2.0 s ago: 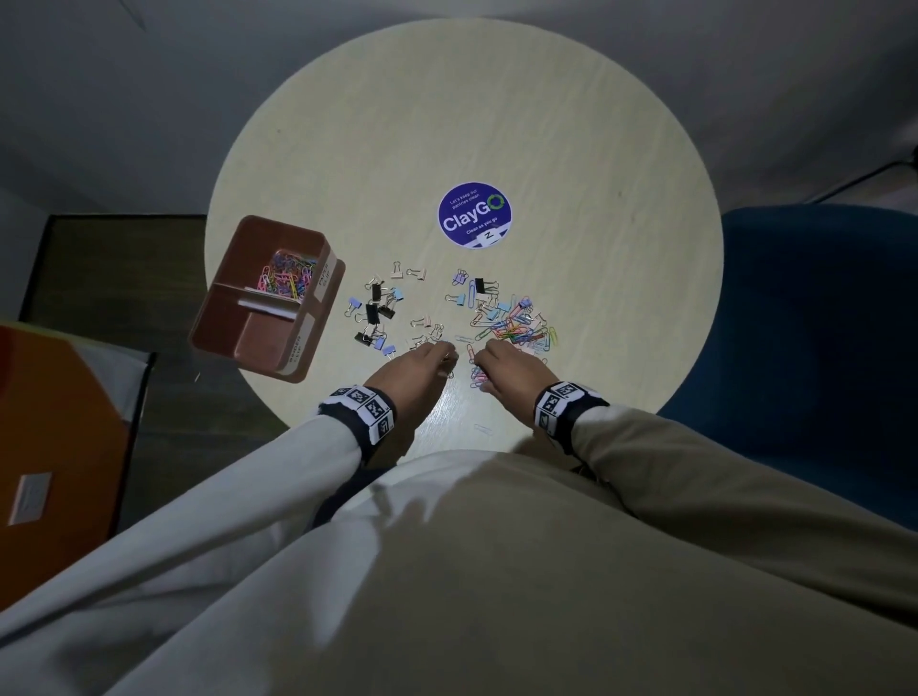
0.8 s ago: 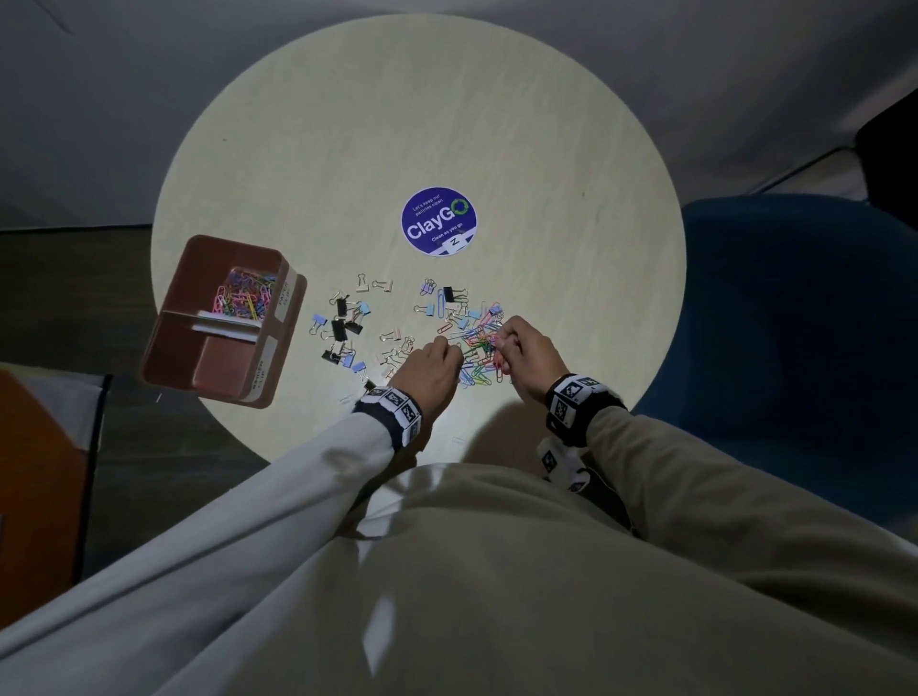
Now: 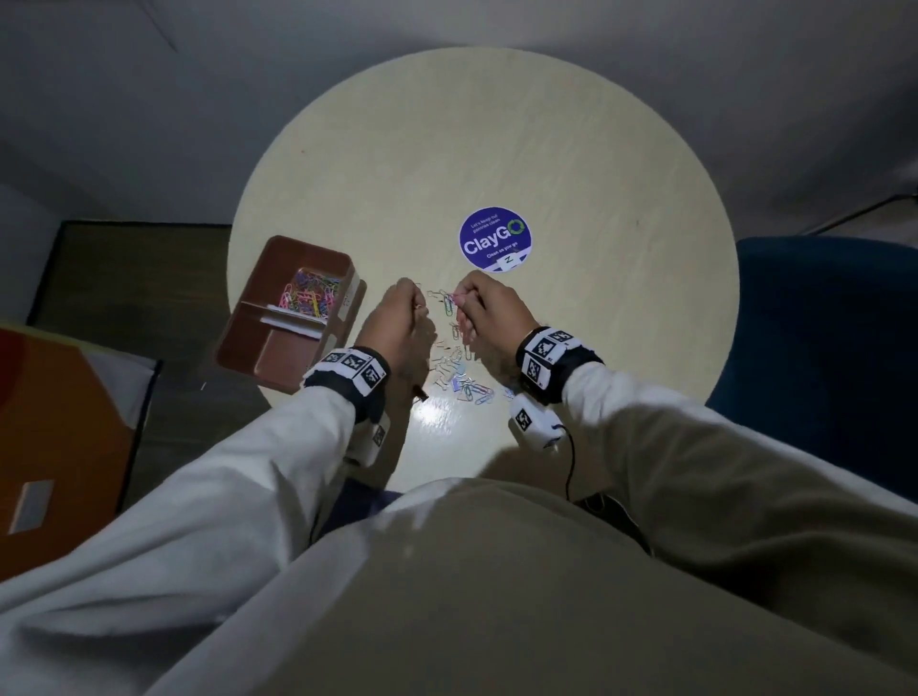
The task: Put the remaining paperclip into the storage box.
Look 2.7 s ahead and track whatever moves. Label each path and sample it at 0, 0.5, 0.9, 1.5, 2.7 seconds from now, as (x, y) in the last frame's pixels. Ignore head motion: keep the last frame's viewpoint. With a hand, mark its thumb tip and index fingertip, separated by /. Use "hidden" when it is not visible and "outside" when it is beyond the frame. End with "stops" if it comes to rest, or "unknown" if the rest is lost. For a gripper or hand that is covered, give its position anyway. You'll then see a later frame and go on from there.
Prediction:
bunch of colored paperclips: (458, 300) (318, 268) (314, 279) hidden hidden
bunch of colored paperclips: (425, 303) (298, 273) (295, 280) hidden hidden
left hand: (415, 327)/(420, 311) (280, 271)/(281, 260) (279, 287)/(286, 270) (438, 377)/(433, 382) (476, 377)/(479, 376)
right hand: (464, 296)/(460, 305) (331, 265)/(324, 269) (324, 266)/(315, 262) (489, 370)/(486, 372) (527, 377)/(520, 378)

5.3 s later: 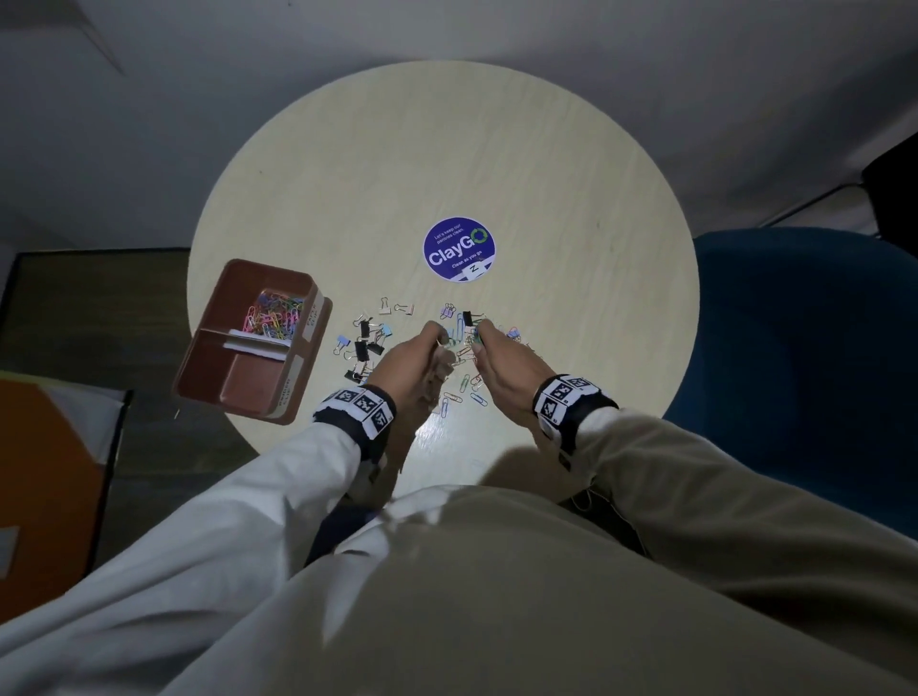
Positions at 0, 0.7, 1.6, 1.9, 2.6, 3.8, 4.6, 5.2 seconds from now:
bunch of colored paperclips: (475, 340) (312, 283) (260, 312) hidden hidden hidden hidden hidden
bunch of colored paperclips: (443, 346) (270, 297) hidden hidden hidden hidden hidden hidden
bunch of colored paperclips: hidden hidden hidden hidden (504, 352) (537, 364) (530, 362) (492, 321)
bunch of colored paperclips: hidden hidden hidden hidden hidden (509, 350) (502, 351) (452, 318)
left hand: (446, 357)/(448, 359) (243, 302)/(258, 292) (216, 305)/(236, 275) (317, 324)/(311, 323) (358, 420)/(362, 418) (500, 367)/(499, 346) (498, 358)/(494, 351) (455, 327)/(445, 334)
right hand: (472, 346)/(481, 354) (311, 292)/(323, 293) (270, 297)/(256, 296) (362, 311)/(348, 310) (469, 398)/(474, 395) (538, 366)/(552, 367) (529, 376)/(536, 370) (489, 322)/(499, 333)

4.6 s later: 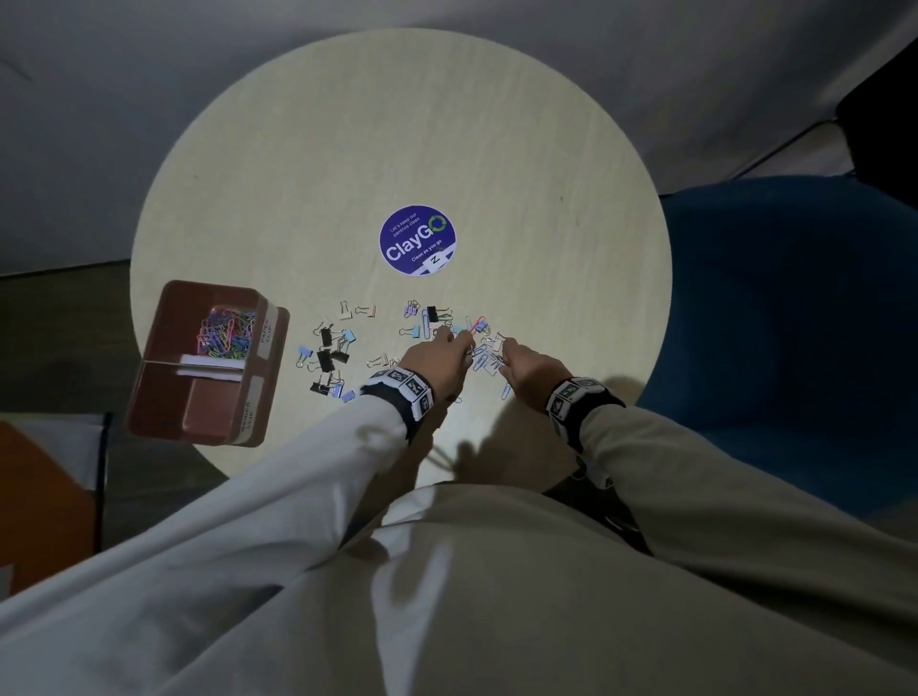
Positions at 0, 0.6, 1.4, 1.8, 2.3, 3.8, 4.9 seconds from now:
bunch of colored paperclips: (502, 353) (454, 320) (199, 280) (221, 316) hidden hidden hidden
bunch of colored paperclips: (472, 346) (412, 320) (196, 297) (199, 319) hidden hidden hidden
bunch of colored paperclips: hidden hidden hidden hidden hidden (492, 360) (473, 343)
left hand: (468, 354)/(464, 346) (416, 330)/(408, 337) (188, 308)/(192, 298) (176, 332)/(192, 310) (306, 325)/(309, 322) (446, 380)/(444, 373) (451, 370)/(437, 350)
right hand: (503, 368)/(509, 360) (450, 322)/(463, 332) (199, 287)/(214, 287) (231, 315)/(225, 311) (350, 295)/(337, 299) (500, 380)/(499, 379) (494, 357)/(482, 355)

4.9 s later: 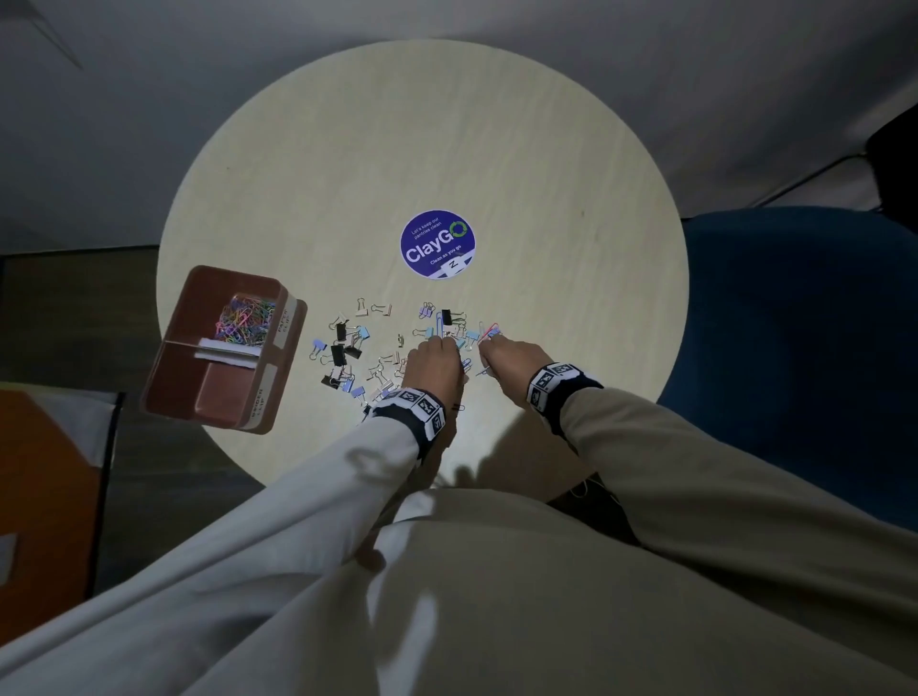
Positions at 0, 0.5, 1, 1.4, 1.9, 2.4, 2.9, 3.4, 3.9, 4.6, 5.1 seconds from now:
bunch of colored paperclips: (485, 349) (488, 345) (493, 365) (454, 354) (403, 339) (348, 323) (225, 305) hidden hidden hidden hidden
bunch of colored paperclips: hidden hidden (418, 379) (391, 362) (355, 340) (316, 316) (219, 303) hidden hidden hidden hidden
bunch of colored paperclips: hidden hidden hidden hidden hidden hidden hidden hidden (486, 336) (490, 322) (494, 319)
left hand: (462, 373)/(449, 352) (449, 377)/(450, 366) (409, 362)/(426, 366) (433, 421)/(422, 408) (426, 415)/(425, 412) (313, 336)/(316, 316) (204, 307)/(210, 298) (250, 296)/(257, 286) (409, 363)/(417, 363) (428, 329)/(427, 322) (426, 333)/(425, 323)
right hand: (505, 364)/(493, 361) (490, 343)/(493, 352) (496, 368)/(482, 371) (451, 409)/(461, 396) (446, 398)/(454, 398) (370, 333)/(348, 323) (226, 301)/(222, 295) (304, 301)/(284, 297) (504, 349)/(493, 349) (491, 322)/(501, 325) (491, 328)/(505, 324)

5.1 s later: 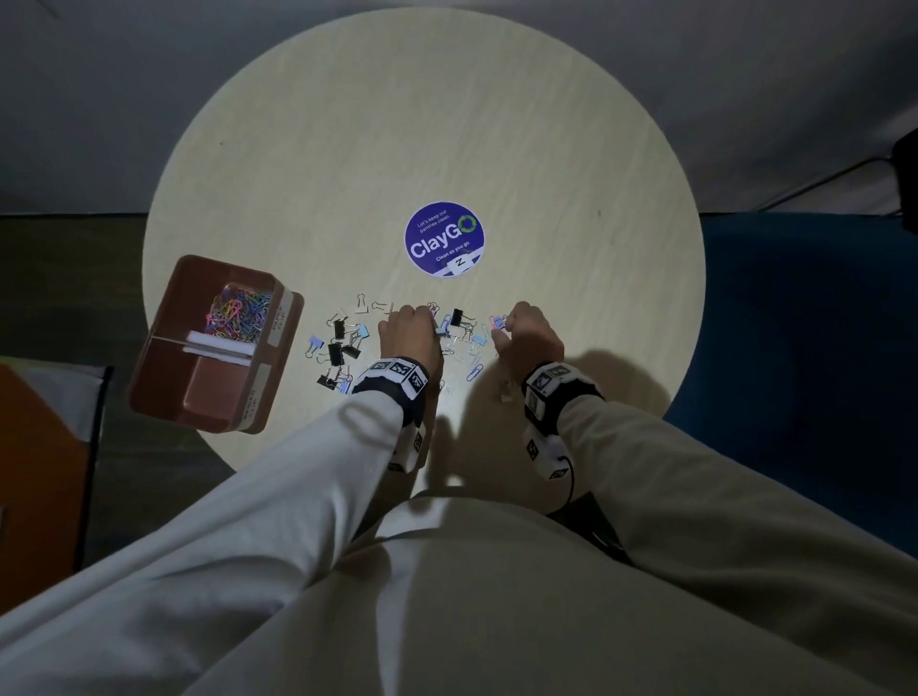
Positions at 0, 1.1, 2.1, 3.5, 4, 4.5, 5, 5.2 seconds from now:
bunch of colored paperclips: (501, 323) (502, 340) hidden hidden (505, 352) (487, 358) hidden hidden
bunch of colored paperclips: hidden hidden hidden (449, 358) (433, 353) (428, 370) (435, 385) (430, 379)
left hand: (428, 334)/(427, 323) (451, 316)/(454, 310) (451, 336)/(457, 333) (440, 367)/(445, 361) (431, 359)/(442, 357) (444, 377)/(432, 376) (426, 383)/(423, 388) (428, 381)/(421, 383)
right hand: (497, 333)/(512, 328) (514, 326)/(513, 322) (481, 337)/(483, 332) (479, 372)/(483, 367) (496, 356)/(494, 354) (464, 357)/(477, 370) (458, 359)/(461, 352) (457, 354)/(459, 344)

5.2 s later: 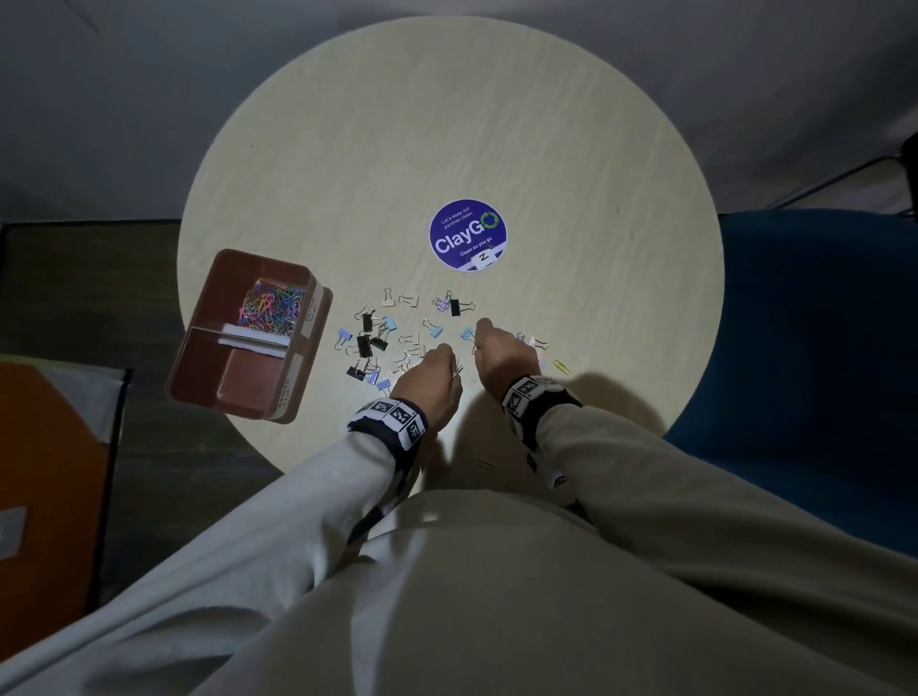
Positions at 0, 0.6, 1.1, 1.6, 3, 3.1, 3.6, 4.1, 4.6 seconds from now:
left hand: (456, 373)/(449, 374) (435, 373)/(437, 369) (459, 364)/(445, 349) (441, 347)/(440, 348) (338, 272)/(343, 274) (368, 284)/(376, 288) (420, 343)/(429, 329) (423, 349)/(425, 338) (433, 360)/(433, 345)
right hand: (483, 346)/(485, 337) (492, 350)/(494, 347) (505, 359)/(507, 359) (474, 334)/(486, 340) (409, 246)/(386, 248) (442, 251)/(424, 253) (464, 296)/(448, 285) (456, 304)/(453, 297) (505, 297)/(492, 298)

